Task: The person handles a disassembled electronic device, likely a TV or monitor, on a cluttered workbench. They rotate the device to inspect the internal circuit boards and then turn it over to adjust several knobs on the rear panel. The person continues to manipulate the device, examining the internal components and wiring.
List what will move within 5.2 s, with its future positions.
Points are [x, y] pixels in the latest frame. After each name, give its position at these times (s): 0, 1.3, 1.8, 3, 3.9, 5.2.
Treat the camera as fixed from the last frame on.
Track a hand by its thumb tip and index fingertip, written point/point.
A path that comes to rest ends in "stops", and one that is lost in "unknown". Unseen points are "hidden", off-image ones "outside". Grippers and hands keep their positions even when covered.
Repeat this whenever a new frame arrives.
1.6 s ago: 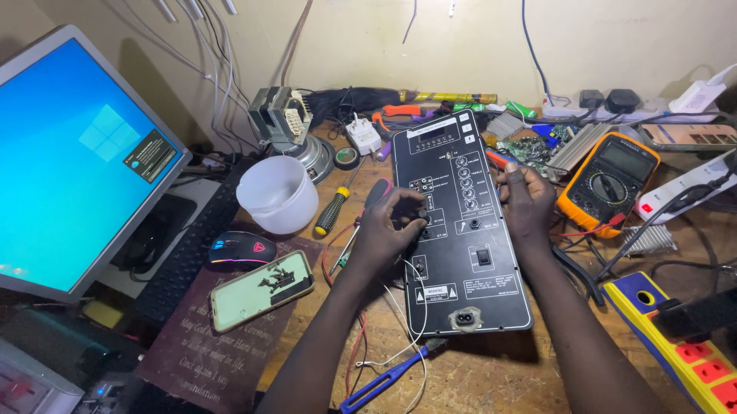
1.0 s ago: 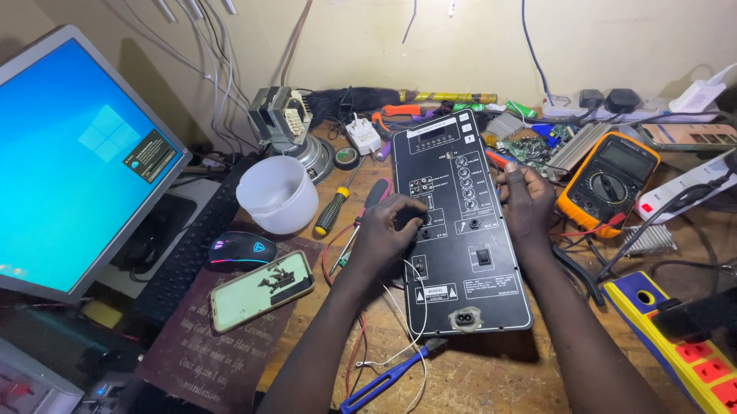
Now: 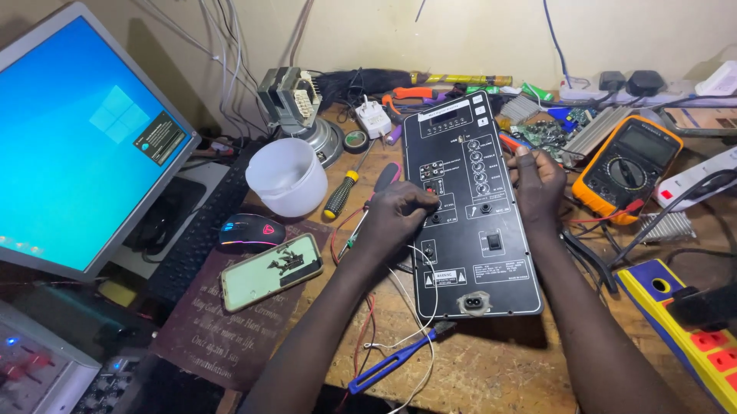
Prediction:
left hand: [425, 210]/[437, 202] [435, 195]/[436, 191] [486, 190]/[483, 181] [489, 170]/[479, 172] [487, 156]/[473, 161] [483, 142]/[471, 158]
right hand: [522, 147]/[511, 164] [516, 148]/[508, 163] [499, 158]/[495, 169] [521, 151]/[507, 160] [542, 148]/[518, 150] [540, 148]/[515, 153]

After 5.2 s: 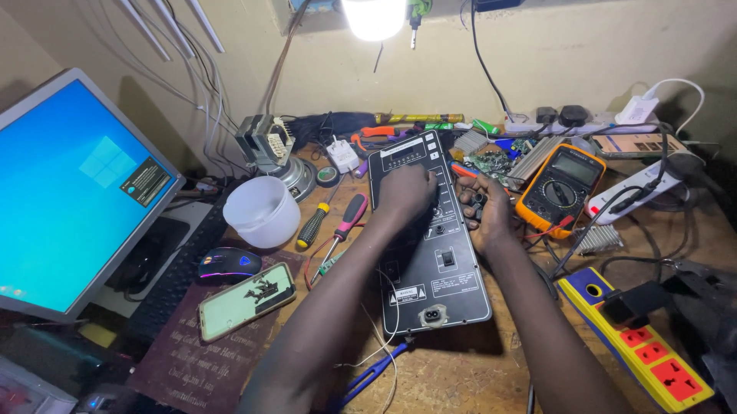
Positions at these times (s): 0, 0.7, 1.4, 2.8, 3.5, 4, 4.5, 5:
small black knob: hidden hidden hidden [427, 196] [435, 206] stops
left hand: [431, 173]/[424, 187] [430, 168]/[421, 165] [458, 186]/[452, 176] [432, 205]/[427, 187] [432, 213]/[435, 201] [431, 212]/[438, 206] [429, 210]/[438, 206] [432, 209]/[437, 200]
right hand: [481, 176]/[462, 181] [476, 174]/[457, 181] [486, 170]/[460, 173] [487, 172]/[462, 173] [486, 172]/[461, 175] [469, 176]/[454, 177] [463, 183]/[455, 178] [459, 187]/[450, 179]

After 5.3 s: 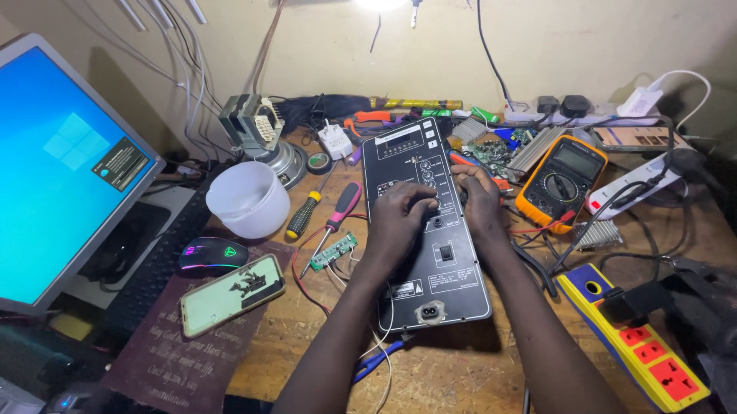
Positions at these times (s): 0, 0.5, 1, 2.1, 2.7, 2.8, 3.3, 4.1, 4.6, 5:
small black knob: hidden hidden hidden hidden [412, 157] [426, 175] [430, 189] stops
left hand: [434, 199]/[437, 194] [433, 203]/[437, 198] [438, 209]/[435, 206] [480, 188]/[483, 176] [409, 168]/[413, 155] [420, 183]/[430, 171] [427, 191]/[436, 183] stops
right hand: [461, 180]/[451, 170] [460, 179]/[450, 168] [460, 180]/[452, 170] [496, 160]/[473, 146] [486, 165]/[471, 160] [480, 171]/[465, 167] [473, 172]/[459, 168] [454, 180]/[451, 171] stops

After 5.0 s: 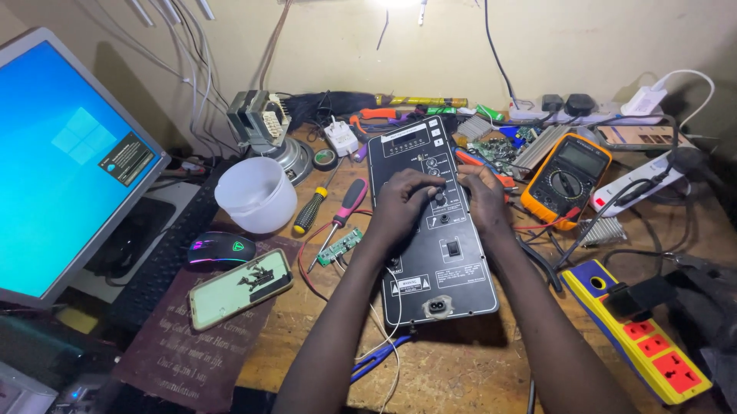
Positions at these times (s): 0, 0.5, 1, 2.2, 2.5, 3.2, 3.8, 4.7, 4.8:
left hand: [433, 189]/[443, 180] [434, 183]/[442, 175] [442, 187]/[448, 183] [451, 180]/[432, 192] [449, 156]/[439, 183] [423, 186]/[431, 192] [450, 175]/[429, 189] [435, 187]/[444, 174] [431, 186]/[441, 174]

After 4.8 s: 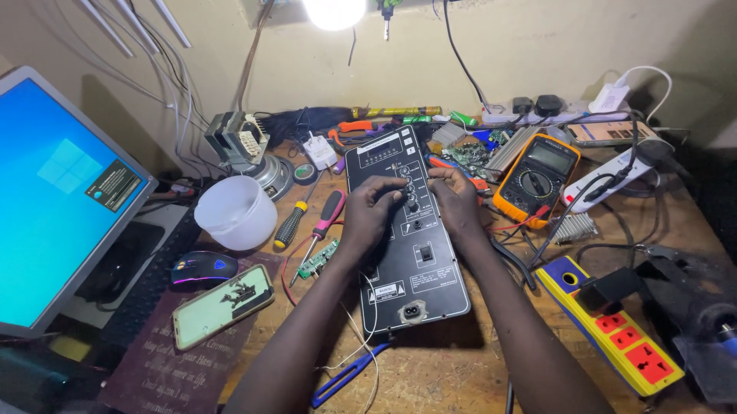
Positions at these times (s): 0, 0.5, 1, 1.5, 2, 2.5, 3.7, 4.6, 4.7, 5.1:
left hand: [398, 194]/[406, 181] [402, 198]/[409, 186] [404, 195]/[412, 184] [408, 193]/[405, 186] [408, 189]/[405, 191] [405, 188]/[409, 187] [410, 190]/[410, 185] [457, 206]/[460, 190] [457, 205]/[459, 186] [454, 209]/[454, 195]
right hand: [430, 186]/[427, 173] [432, 184]/[431, 173] [431, 185]/[429, 174] [433, 185]/[430, 174] [429, 185]/[429, 173] [430, 186]/[429, 173] [430, 186]/[429, 174] [473, 155]/[454, 155] [480, 153]/[462, 149] [464, 153]/[447, 162]

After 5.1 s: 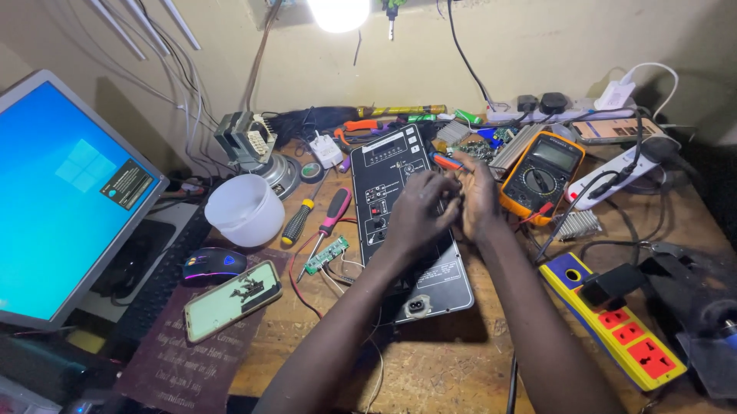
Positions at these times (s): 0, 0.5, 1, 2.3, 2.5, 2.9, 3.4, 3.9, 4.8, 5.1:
left hand: [457, 205]/[457, 191] [399, 185]/[410, 183] [404, 171]/[406, 187] [404, 182]/[404, 171] [409, 183]/[410, 172] [409, 184]/[415, 177] [404, 186]/[416, 181] [401, 185]/[413, 173] [403, 191]/[417, 177] [400, 197]/[414, 181]
right hand: [467, 151]/[450, 159] [435, 181]/[436, 174] [437, 183]/[434, 177] [436, 182]/[433, 177] [437, 181]/[433, 176] [438, 182]/[432, 178] [435, 182]/[431, 179] [434, 180]/[431, 178] [449, 171]/[450, 164] [433, 175]/[434, 167]

